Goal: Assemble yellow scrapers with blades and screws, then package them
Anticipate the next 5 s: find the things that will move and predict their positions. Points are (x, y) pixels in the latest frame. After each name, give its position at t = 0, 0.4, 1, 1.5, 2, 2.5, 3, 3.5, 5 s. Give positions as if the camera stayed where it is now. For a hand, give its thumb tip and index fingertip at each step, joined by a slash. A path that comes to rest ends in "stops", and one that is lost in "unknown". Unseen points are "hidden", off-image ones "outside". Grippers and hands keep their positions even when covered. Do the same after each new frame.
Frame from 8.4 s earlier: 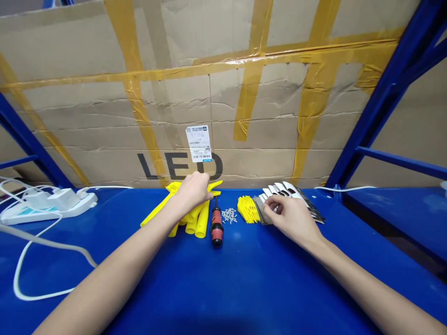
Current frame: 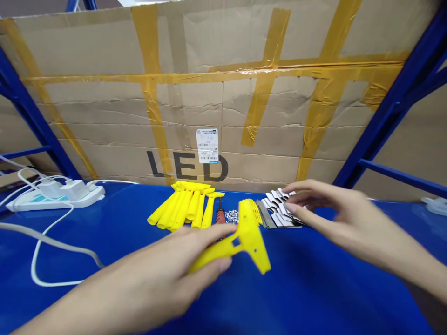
yellow scraper handle: (229, 245) (237, 201) (235, 203) (232, 203) (234, 203) (236, 206) (230, 203) (233, 206) (225, 203)
silver scraper blade: hidden hidden (264, 211) (268, 198) (267, 208) (258, 208) (248, 204) (250, 210) (242, 203)
left hand: (234, 249)/(239, 224) (240, 207)/(241, 196) (235, 210)/(237, 204) (233, 210)/(233, 205) (234, 210)/(235, 205) (238, 215)/(239, 209) (232, 210)/(234, 207) (234, 210)/(234, 211) (228, 207)/(226, 208)
right hand: (290, 205)/(287, 195) (270, 211)/(268, 209) (269, 215)/(268, 213) (274, 208)/(268, 197) (259, 209)/(268, 213) (257, 208)/(261, 199) (244, 207)/(242, 191) (248, 207)/(249, 188) (261, 213)/(257, 207)

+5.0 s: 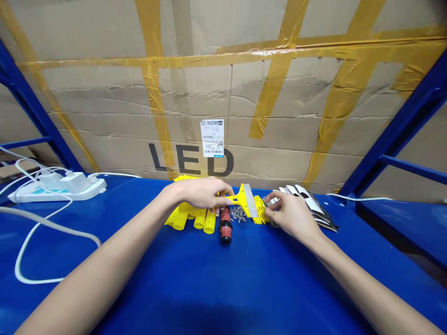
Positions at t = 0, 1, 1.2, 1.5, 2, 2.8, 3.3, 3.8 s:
yellow scraper handle: (232, 199) (233, 201) (233, 200) (233, 201) (235, 204) (238, 208) (237, 209) (238, 205)
silver scraper blade: (250, 200) (251, 202) (251, 201) (250, 203) (254, 207) (254, 216) stops
yellow blade clamp plate: (263, 207) (269, 190) (270, 184) (283, 194) (276, 198) (259, 211) stops
left hand: (235, 204)/(232, 204) (236, 204)/(232, 205) (236, 205)/(232, 204) (235, 206)/(233, 204) (237, 210)/(233, 210) (240, 213)/(238, 212) (243, 215)/(236, 215) (255, 215)/(228, 213)
right hand: (270, 211)/(265, 205) (279, 197)/(281, 191) (277, 193)/(281, 185) (276, 195)/(282, 193) (271, 192)/(276, 196) (256, 203)/(261, 204) (257, 204)/(262, 202) (257, 202)/(262, 197)

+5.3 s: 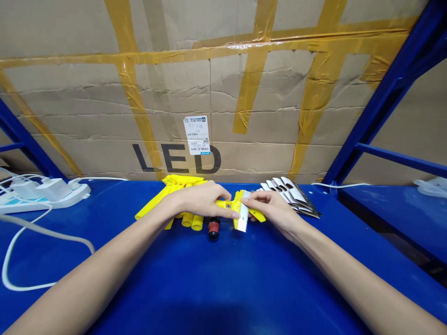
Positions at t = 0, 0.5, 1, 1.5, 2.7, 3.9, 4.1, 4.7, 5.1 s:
yellow scraper handle: (225, 205) (224, 203) (225, 203) (225, 202) (223, 202) (223, 199) (207, 186) (192, 176) (194, 178)
silver scraper blade: (244, 211) (244, 209) (245, 209) (245, 209) (241, 206) (243, 209) (223, 188) (208, 176) (210, 177)
yellow blade clamp plate: (256, 211) (255, 210) (256, 209) (257, 209) (250, 198) (238, 203) (218, 187) (203, 175) (205, 176)
red and black screwdriver: (214, 226) (214, 226) (214, 226) (214, 226) (214, 226) (214, 226) (214, 226) (205, 222) (208, 224)
left hand: (241, 217)/(217, 206) (242, 213)/(217, 207) (241, 214)/(218, 207) (240, 213)/(218, 207) (239, 210)/(217, 207) (235, 201)/(215, 204) (217, 187)/(199, 191) (201, 176)/(185, 182) (205, 176)/(189, 184)
right hand: (239, 200)/(246, 209) (239, 199)/(245, 204) (241, 194)/(245, 203) (241, 200)/(246, 203) (245, 199)/(255, 192) (239, 195)/(240, 198) (240, 197)/(238, 201) (209, 219)/(209, 224) (207, 221)/(211, 229)

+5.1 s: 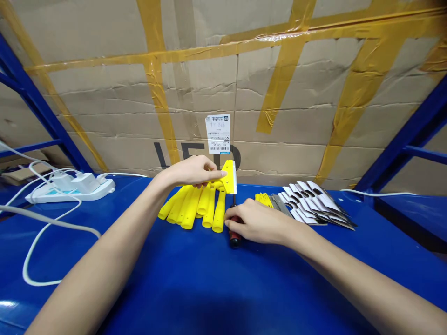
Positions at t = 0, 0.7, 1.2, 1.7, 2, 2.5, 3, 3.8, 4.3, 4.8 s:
yellow scraper handle: (217, 178) (222, 177) (227, 183) (227, 193) (221, 197) (221, 198) (223, 201) (226, 208) (228, 208) (227, 200)
silver scraper blade: (235, 178) (240, 178) (245, 182) (244, 198) (237, 203) (238, 205) (240, 209) (242, 217) (243, 221) (245, 211)
yellow blade clamp plate: (229, 177) (234, 177) (239, 181) (239, 197) (231, 201) (232, 203) (234, 207) (237, 215) (238, 215) (239, 207)
red and black screwdriver: (235, 228) (282, 240) (285, 240) stops
small silver screw: hidden hidden hidden hidden hidden hidden hidden (250, 205) (245, 201) (240, 197)
left hand: (230, 177)/(211, 184) (234, 177)/(214, 183) (236, 184)/(219, 188) (240, 198)/(220, 198) (234, 201)/(213, 201) (235, 203)/(213, 203) (237, 207)/(216, 206) (240, 213)/(217, 211) (242, 212)/(220, 210) (238, 203)/(217, 205)
right hand: (230, 224)/(235, 233) (283, 256)/(270, 252) unknown

